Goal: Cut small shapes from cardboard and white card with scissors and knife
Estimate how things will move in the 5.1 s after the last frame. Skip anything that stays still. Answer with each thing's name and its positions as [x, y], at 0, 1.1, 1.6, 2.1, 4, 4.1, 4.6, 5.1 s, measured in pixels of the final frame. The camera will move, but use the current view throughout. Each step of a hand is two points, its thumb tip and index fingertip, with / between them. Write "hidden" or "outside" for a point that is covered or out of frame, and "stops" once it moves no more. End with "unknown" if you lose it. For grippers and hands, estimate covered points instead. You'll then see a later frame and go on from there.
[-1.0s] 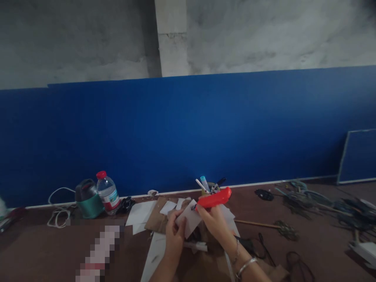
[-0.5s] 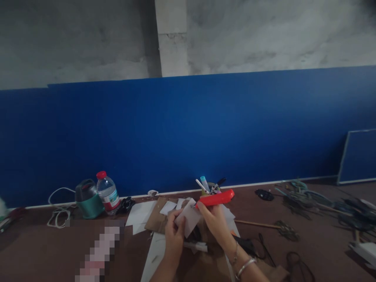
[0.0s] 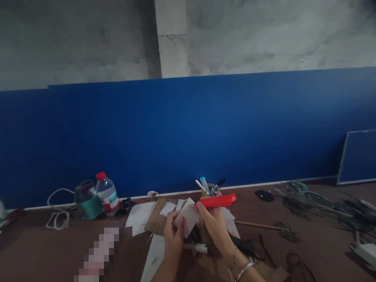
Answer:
red utility knife: [217, 201] [219, 199] [217, 206] [215, 215] [211, 213] [211, 213] [215, 210] [224, 202]

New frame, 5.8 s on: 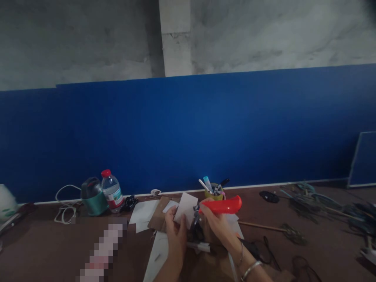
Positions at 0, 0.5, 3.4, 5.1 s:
red utility knife: [220, 207] [217, 208] [223, 196] hidden
small white card piece: [186, 211] [188, 210] [201, 224] [188, 214]
left hand: [182, 214]/[176, 208] [183, 215]/[177, 209] [194, 224]/[191, 213] [192, 217]/[190, 214]
right hand: [202, 206]/[202, 210] [198, 209]/[199, 213] [215, 212]/[218, 216] unknown

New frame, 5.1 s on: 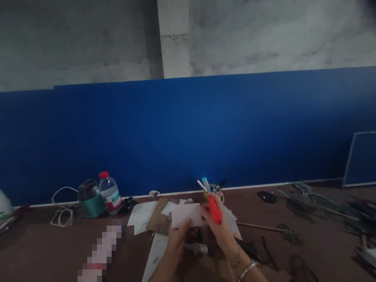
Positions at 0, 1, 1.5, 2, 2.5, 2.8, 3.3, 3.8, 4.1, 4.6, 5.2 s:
red utility knife: hidden [214, 207] [216, 207] [216, 205] [217, 205] [213, 208] [227, 207] [216, 207] [214, 207] [223, 204] [222, 208]
small white card piece: [186, 215] [184, 217] [184, 218] [187, 216] [192, 207] [192, 207] [176, 203] [176, 205] [176, 206] [177, 208] [192, 208]
left hand: [190, 218]/[189, 215] [191, 220]/[189, 215] [190, 222]/[188, 221] [190, 220]/[189, 217] [195, 221]/[194, 223] [194, 220]/[193, 224] [186, 213]/[186, 218] unknown

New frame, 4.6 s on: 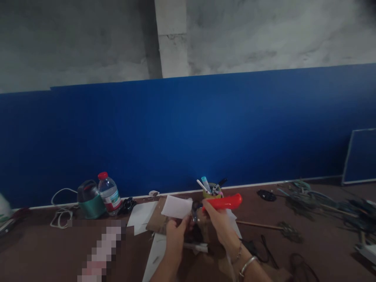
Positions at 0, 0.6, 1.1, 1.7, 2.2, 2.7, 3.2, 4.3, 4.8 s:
small white card piece: [177, 208] [191, 207] [195, 209] [195, 212] [190, 209] [191, 211] [187, 208] [186, 209] [196, 229]
left hand: [190, 215]/[187, 214] [197, 222]/[195, 220] [199, 225]/[197, 225] [197, 225]/[198, 222] [189, 215]/[189, 214] [189, 218]/[187, 218] [187, 215]/[186, 216] [189, 217]/[188, 219] [184, 213]/[188, 218]
right hand: [204, 201]/[205, 205] [199, 208]/[202, 197] [199, 210]/[202, 204] [199, 210]/[201, 205] [198, 215]/[200, 201] [201, 218]/[199, 202] [198, 212]/[199, 201] [196, 211]/[197, 203] [208, 221]/[202, 205]

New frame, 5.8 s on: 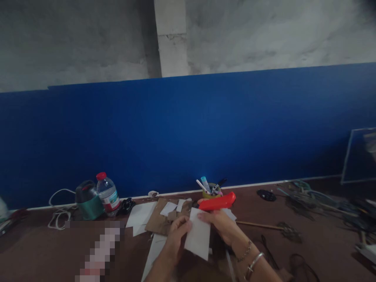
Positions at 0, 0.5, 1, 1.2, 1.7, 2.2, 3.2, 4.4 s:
red utility knife: [217, 203] [225, 206] [217, 203] [217, 203] [218, 203] [215, 206] [212, 206] [217, 210]
small white card piece: [198, 233] [194, 218] [190, 219] [191, 219] [190, 216] [188, 216] [188, 217] [188, 207]
left hand: [191, 222]/[190, 224] [191, 221]/[189, 215] [188, 218]/[188, 214] [188, 217]/[188, 212] [187, 215]/[186, 211] [182, 211]/[184, 203] [185, 212]/[189, 209] [190, 215]/[190, 212]
right hand: [199, 216]/[199, 204] [201, 207]/[204, 196] [199, 215]/[201, 204] [199, 216]/[200, 205] [198, 214]/[199, 201] [195, 216]/[195, 204] [193, 217]/[193, 206] [194, 211]/[198, 200]

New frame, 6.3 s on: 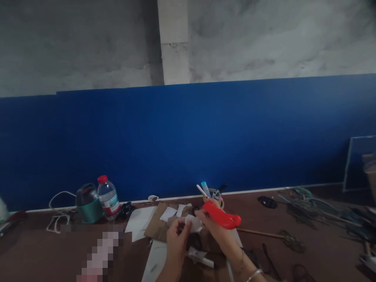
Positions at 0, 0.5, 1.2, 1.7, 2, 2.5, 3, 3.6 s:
red utility knife: [220, 216] [210, 226] [206, 226] [197, 224] [204, 212] [210, 209] [205, 214] [200, 209]
small white card piece: [192, 224] [190, 225] [192, 231] [188, 228] [188, 225] [173, 211] stops
left hand: [191, 221]/[190, 226] [186, 219]/[186, 223] [197, 233]/[203, 235] [189, 229]/[194, 223] [187, 222]/[192, 222] [174, 213]/[174, 213] [176, 213]/[177, 212] [174, 213]/[173, 216]
right hand: [199, 212]/[201, 204] [205, 205]/[204, 211] [210, 214]/[204, 207] [204, 204]/[200, 200] [211, 197]/[203, 208] [208, 205]/[206, 200] [204, 218]/[202, 197] [201, 239]/[197, 222]

